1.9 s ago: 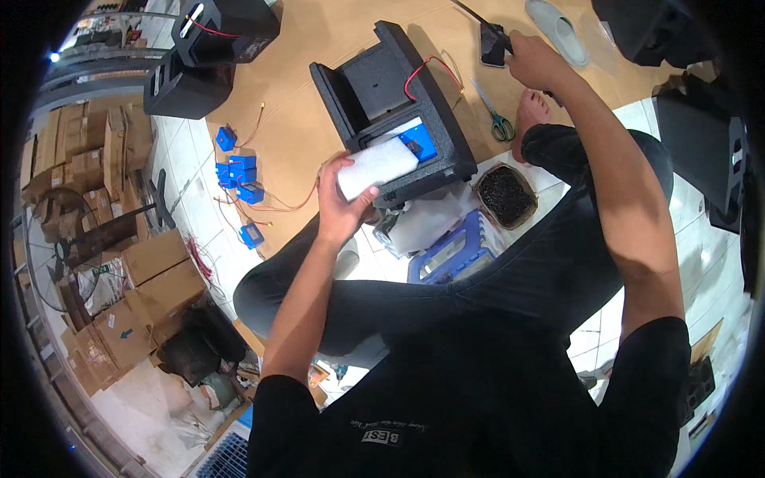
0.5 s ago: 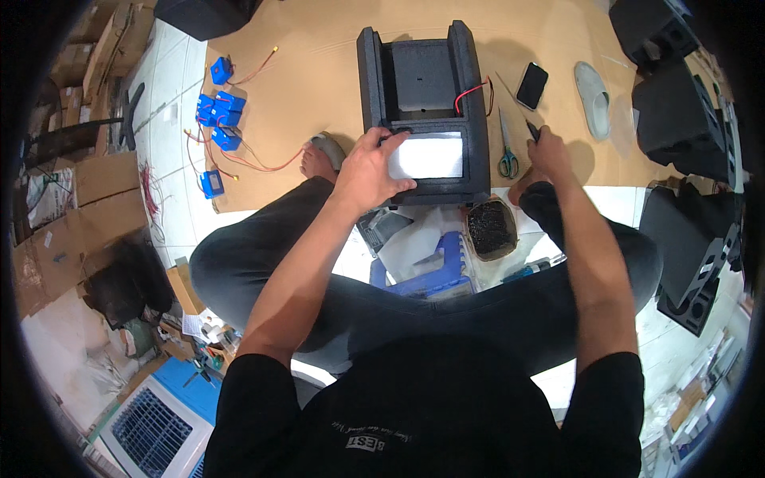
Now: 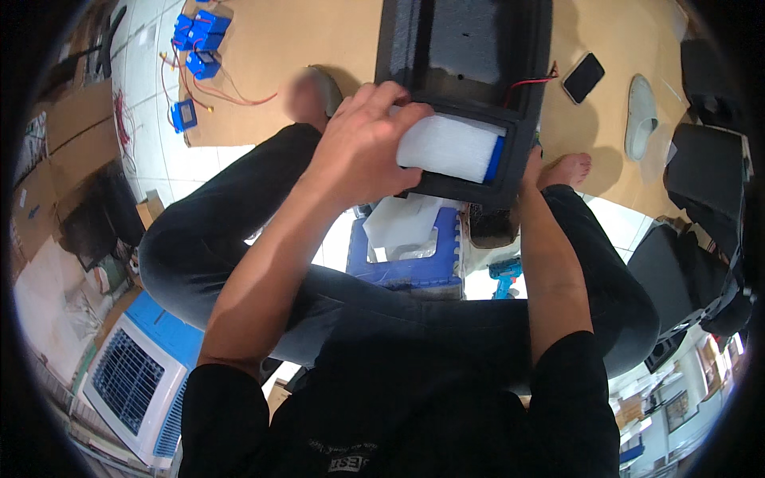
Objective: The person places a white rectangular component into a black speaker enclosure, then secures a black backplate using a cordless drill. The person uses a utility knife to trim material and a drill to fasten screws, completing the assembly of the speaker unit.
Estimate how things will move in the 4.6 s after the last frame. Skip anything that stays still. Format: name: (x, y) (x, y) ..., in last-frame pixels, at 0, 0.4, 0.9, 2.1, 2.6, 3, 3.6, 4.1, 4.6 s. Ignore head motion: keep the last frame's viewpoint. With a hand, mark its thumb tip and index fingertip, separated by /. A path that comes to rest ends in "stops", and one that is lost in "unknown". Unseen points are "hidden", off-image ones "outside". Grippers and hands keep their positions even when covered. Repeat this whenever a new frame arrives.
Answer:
white rectangular foam block: (447, 147) (450, 159) (476, 148) (454, 143) (451, 151) (456, 155) (460, 152) (461, 152) (467, 162)
long black-handled knife: (565, 127) (561, 132) (618, 196) (483, 192) (470, 197) (478, 196) (484, 198) (490, 198) (497, 195)
left hand: (410, 167)/(427, 112) (416, 180)/(421, 120) (434, 158)/(453, 115) (451, 184)/(458, 104) (453, 183)/(456, 109) (451, 190)/(467, 120) (458, 200)/(473, 121) (455, 198)/(470, 119) (459, 208)/(482, 136)
right hand: (520, 146)/(527, 149) (560, 138)/(563, 143) (604, 227)/(594, 214) (463, 281)/(485, 254) (455, 279)/(479, 260) (457, 280)/(479, 270) (460, 284)/(481, 273) stops

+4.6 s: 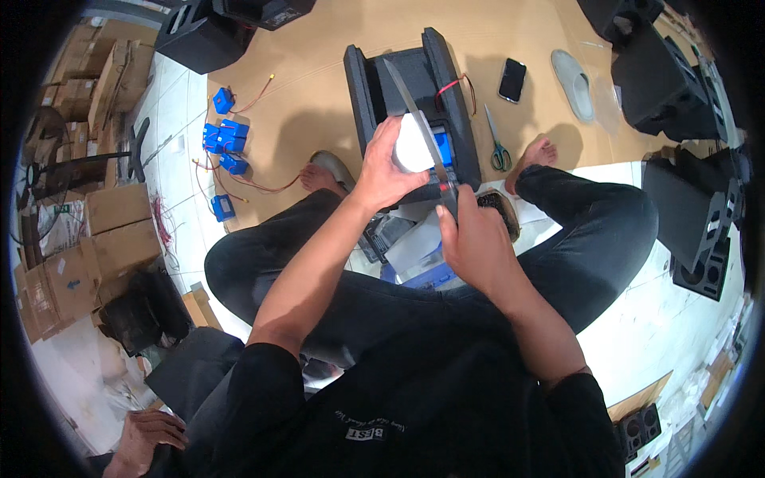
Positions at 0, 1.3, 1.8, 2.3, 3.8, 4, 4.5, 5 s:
white rectangular foam block: (415, 143) (417, 135) (415, 137) (432, 148) (383, 130) (386, 125) (430, 162) (407, 143)
long black-handled knife: (432, 146) (438, 140) (440, 150) (471, 125) (460, 134) (462, 126) (465, 120) (466, 118)
thin white foam strip: hidden hidden hidden hidden (449, 177) (437, 205) hidden hidden
left hand: (424, 176)/(415, 125) (416, 164)/(399, 129) (413, 165)/(401, 124) (427, 178)/(420, 131) (367, 109)/(344, 112) (357, 105)/(363, 110) (433, 197)/(419, 137) (422, 140)/(405, 125)
right hand: (441, 216)/(457, 205) (455, 205)/(464, 201) (456, 208)/(464, 204) (445, 186)/(466, 169) (448, 175)/(456, 184) (442, 172)/(450, 176) (439, 173)/(446, 173) (450, 164)/(447, 167)

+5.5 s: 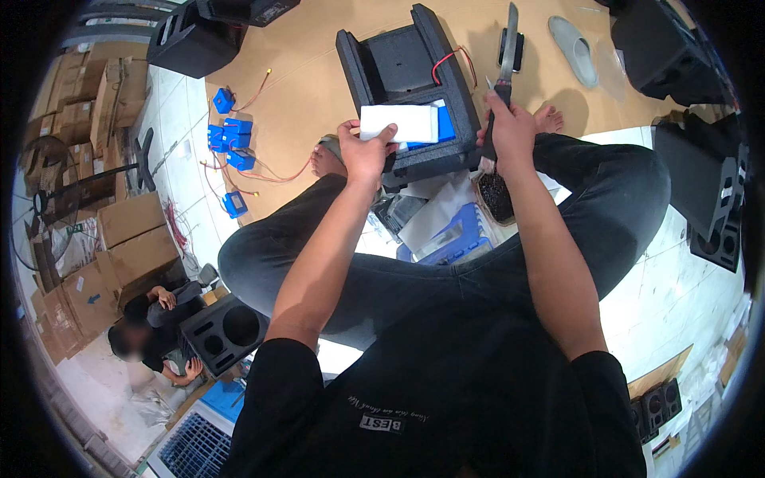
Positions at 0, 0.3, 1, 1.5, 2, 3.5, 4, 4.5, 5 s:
white rectangular foam block: (399, 123) (415, 129) (436, 123) (458, 116) (433, 123) (422, 137) (423, 125) stops
long black-handled knife: (504, 79) (515, 82) (508, 80) (512, 81) (489, 90) (494, 104) (487, 96) stops
left hand: (394, 125)/(365, 124) (410, 138)/(381, 140) (435, 127)/(404, 122) (458, 121)/(432, 108) (427, 123)/(405, 121) (399, 150)/(344, 131) (419, 147)/(387, 101) (430, 168)/(424, 126) (430, 163)/(421, 128)
right hand: (489, 92)/(485, 109) (499, 90)/(497, 104) (498, 95)/(491, 100) (502, 96)/(498, 102) (485, 111)/(493, 113) (491, 139)/(495, 141) (497, 78)/(508, 79) (455, 154)/(437, 129) (443, 165)/(432, 132)

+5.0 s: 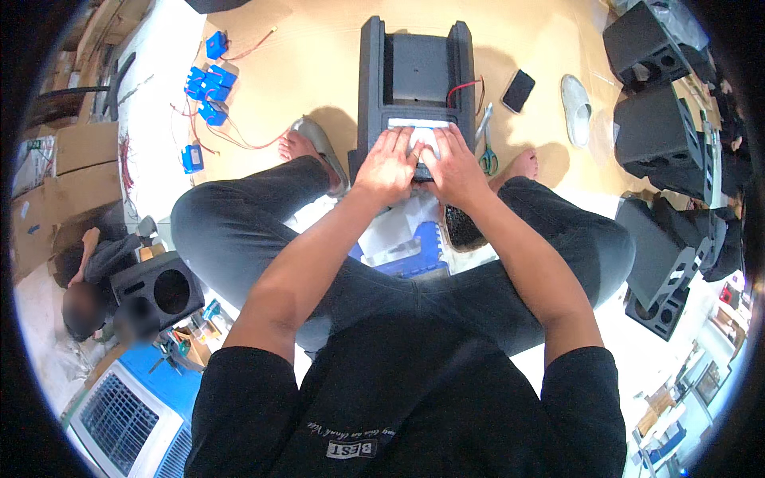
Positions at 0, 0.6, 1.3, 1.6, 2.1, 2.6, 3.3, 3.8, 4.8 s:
left hand: (414, 178)/(416, 140) (406, 172)/(411, 137) (405, 182)/(413, 140) (413, 178)/(419, 132) (417, 177)/(416, 136) (408, 190)/(406, 134) (394, 182)/(381, 155) (384, 113)/(383, 83) (382, 132)/(378, 112)
right hand: (425, 183)/(426, 148) (428, 173)/(422, 141) (429, 176)/(423, 145) (431, 179)/(425, 140) (430, 186)/(434, 141) (430, 185)/(431, 139) (478, 178)/(489, 174) (426, 224)/(428, 216) (474, 194)/(474, 194)

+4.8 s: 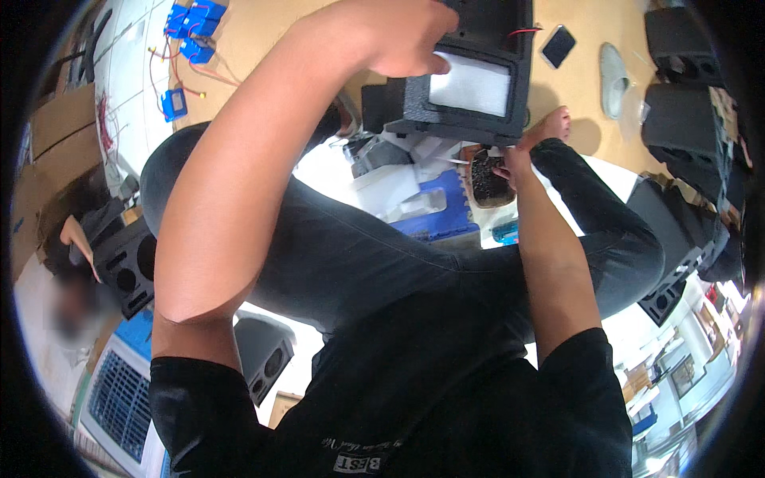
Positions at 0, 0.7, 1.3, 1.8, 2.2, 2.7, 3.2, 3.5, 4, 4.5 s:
white rectangular foam block: (470, 86) (470, 87) (446, 76) (443, 83) (447, 90) (451, 85) (455, 79) (471, 86) stops
thin white foam strip: (460, 161) (455, 53) (444, 53) (453, 55) (447, 59) (450, 58) (454, 57) (459, 59) stops
left hand: (440, 67)/(430, 41) (441, 137)/(465, 101) (433, 130)/(435, 115) (430, 63)/(439, 51) (436, 81)/(438, 59) (432, 85)/(432, 63) (437, 92)/(439, 56) (449, 94)/(445, 56) outside (401, 56)/(391, 48)
right hand: (500, 146)/(500, 146) (468, 55)/(465, 46) (461, 74)/(453, 61) (458, 70)/(455, 54) (452, 76)/(450, 58) (444, 77)/(444, 65) (456, 89)/(462, 59) (495, 91)/(501, 64) (487, 170)/(488, 163) (441, 163)/(444, 152)

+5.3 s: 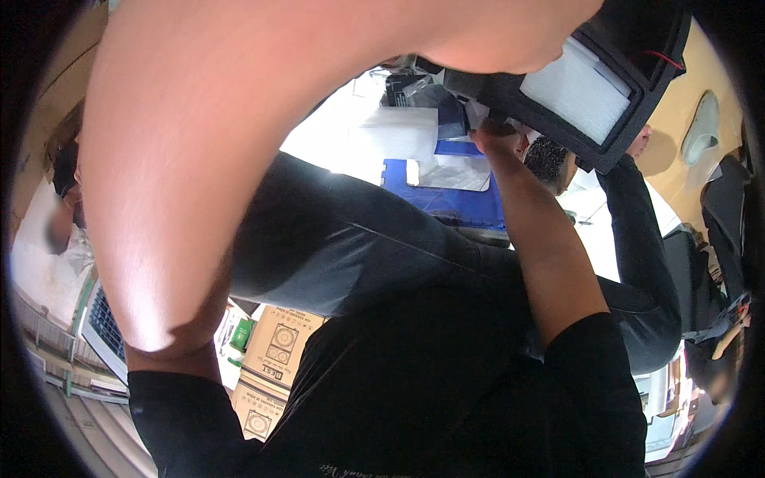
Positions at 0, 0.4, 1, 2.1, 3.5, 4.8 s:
white rectangular foam block: (575, 93) (575, 93) (575, 93) (575, 93) (591, 98) (577, 81)
left hand: (520, 95)/(505, 74) (500, 133)/(487, 111) (477, 196)/(474, 167) (496, 63)/(490, 40) (555, 106)/(566, 85) (539, 14)/(545, 10)
right hand: (475, 135)/(489, 126) (477, 132)/(491, 126) (480, 154)/(471, 144) (610, 62)/(612, 42) (603, 111)/(616, 77) (592, 105)/(616, 81)

